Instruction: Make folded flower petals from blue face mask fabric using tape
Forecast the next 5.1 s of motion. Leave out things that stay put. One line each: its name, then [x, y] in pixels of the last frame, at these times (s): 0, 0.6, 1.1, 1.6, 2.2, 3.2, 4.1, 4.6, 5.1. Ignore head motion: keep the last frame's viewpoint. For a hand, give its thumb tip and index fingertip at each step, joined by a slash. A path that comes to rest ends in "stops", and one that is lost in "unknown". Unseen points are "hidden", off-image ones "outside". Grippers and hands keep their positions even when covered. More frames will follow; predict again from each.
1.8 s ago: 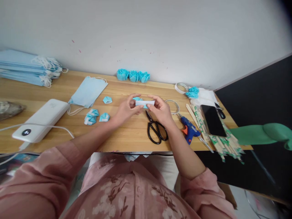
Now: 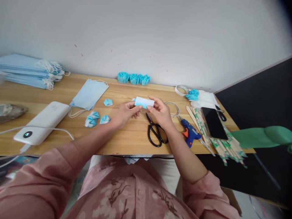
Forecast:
folded blue and white mask strip: [144, 103] [145, 103] [144, 104] [143, 104] [144, 102] [153, 103] stops
folded blue petal with tape: [105, 119] [105, 119] [105, 119] [105, 119] [105, 119] [105, 119] [105, 119] [104, 120] [109, 112]
single blue face mask: [89, 94] [89, 94] [89, 94] [89, 94] [89, 94] [89, 94] [91, 89] [92, 87] [92, 87]
left hand: [144, 106]/[140, 111] [144, 107]/[141, 111] [143, 105]/[140, 110] [142, 104]/[137, 111] [140, 99]/[137, 108] [138, 91]/[140, 97] unknown
right hand: [147, 107]/[148, 97] [148, 106]/[148, 98] [151, 103]/[149, 97] [146, 108]/[145, 105] [146, 109]/[149, 112] [155, 106]/[159, 98] [124, 114]/[121, 110] [108, 115]/[105, 116] [116, 107]/[113, 109]

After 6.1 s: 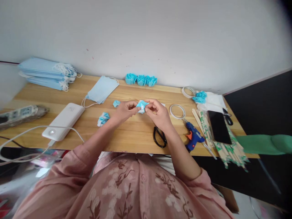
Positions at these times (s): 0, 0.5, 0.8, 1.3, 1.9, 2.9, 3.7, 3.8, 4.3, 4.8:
right hand: [147, 109]/[145, 102] [143, 109]/[142, 110] [143, 110]/[142, 111] [145, 111]/[142, 113] [144, 109]/[143, 104] [142, 107]/[141, 99] [144, 109]/[144, 113] stops

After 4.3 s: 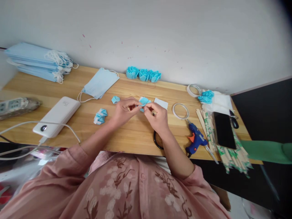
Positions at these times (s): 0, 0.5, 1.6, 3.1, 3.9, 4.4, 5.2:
folded blue petal with tape: [142, 106] [142, 106] [142, 107] [143, 107] [141, 107] [145, 114] [145, 106]
left hand: [143, 106]/[142, 108] [142, 107]/[142, 109] [142, 107]/[140, 110] [142, 107]/[142, 109] [141, 104]/[137, 108] [145, 111]/[142, 114] [143, 112]/[139, 115]
right hand: [145, 108]/[145, 112] [146, 109]/[145, 113] [144, 109]/[144, 102] [145, 108]/[145, 113] [152, 152]/[148, 151] [148, 118]/[147, 107] [149, 113]/[148, 113]

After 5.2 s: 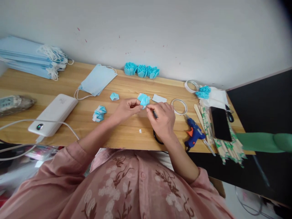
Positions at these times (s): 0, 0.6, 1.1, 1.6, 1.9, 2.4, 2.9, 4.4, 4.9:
right hand: [149, 108]/[147, 109] [147, 109]/[146, 110] [148, 109]/[146, 112] [149, 110]/[147, 112] [152, 109]/[149, 109] [151, 110]/[150, 110] [155, 107]/[153, 105] [149, 110]/[147, 110] [147, 109]/[147, 110]

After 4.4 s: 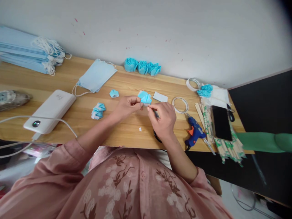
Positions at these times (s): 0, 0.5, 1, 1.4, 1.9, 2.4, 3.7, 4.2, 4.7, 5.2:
folded blue petal with tape: [146, 99] [146, 100] [145, 100] [145, 101] [146, 101] [145, 101] [145, 102] [148, 104] [150, 107] [158, 89]
left hand: [144, 105]/[141, 108] [144, 106]/[143, 110] [144, 106]/[143, 110] [144, 106]/[143, 110] [145, 107]/[143, 111] [144, 107]/[143, 111] [141, 103]/[139, 107] [145, 107]/[141, 113] [148, 110]/[143, 114] [127, 85]/[129, 91]
right hand: [150, 107]/[148, 108] [149, 107]/[148, 108] [149, 107]/[147, 109] [150, 107]/[146, 109] [150, 108]/[147, 111] [151, 108]/[147, 111] [139, 149]/[137, 133] unknown

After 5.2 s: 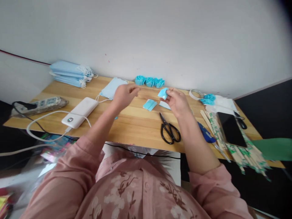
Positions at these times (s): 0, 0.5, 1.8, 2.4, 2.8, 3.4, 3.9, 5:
folded blue petal with tape: [163, 94] [157, 95] [149, 102] stops
small folded blue petal: [127, 101] [127, 101] [143, 99] stops
left hand: [139, 91]/[140, 96] [124, 100]/[123, 100] [141, 99]/[145, 93] stops
right hand: [165, 92]/[166, 94] [159, 93]/[160, 95] [151, 98]/[151, 98] [150, 98]/[151, 99] [149, 98]/[151, 99] [149, 97]/[151, 99] [149, 97]/[151, 99] [149, 98]/[149, 96]

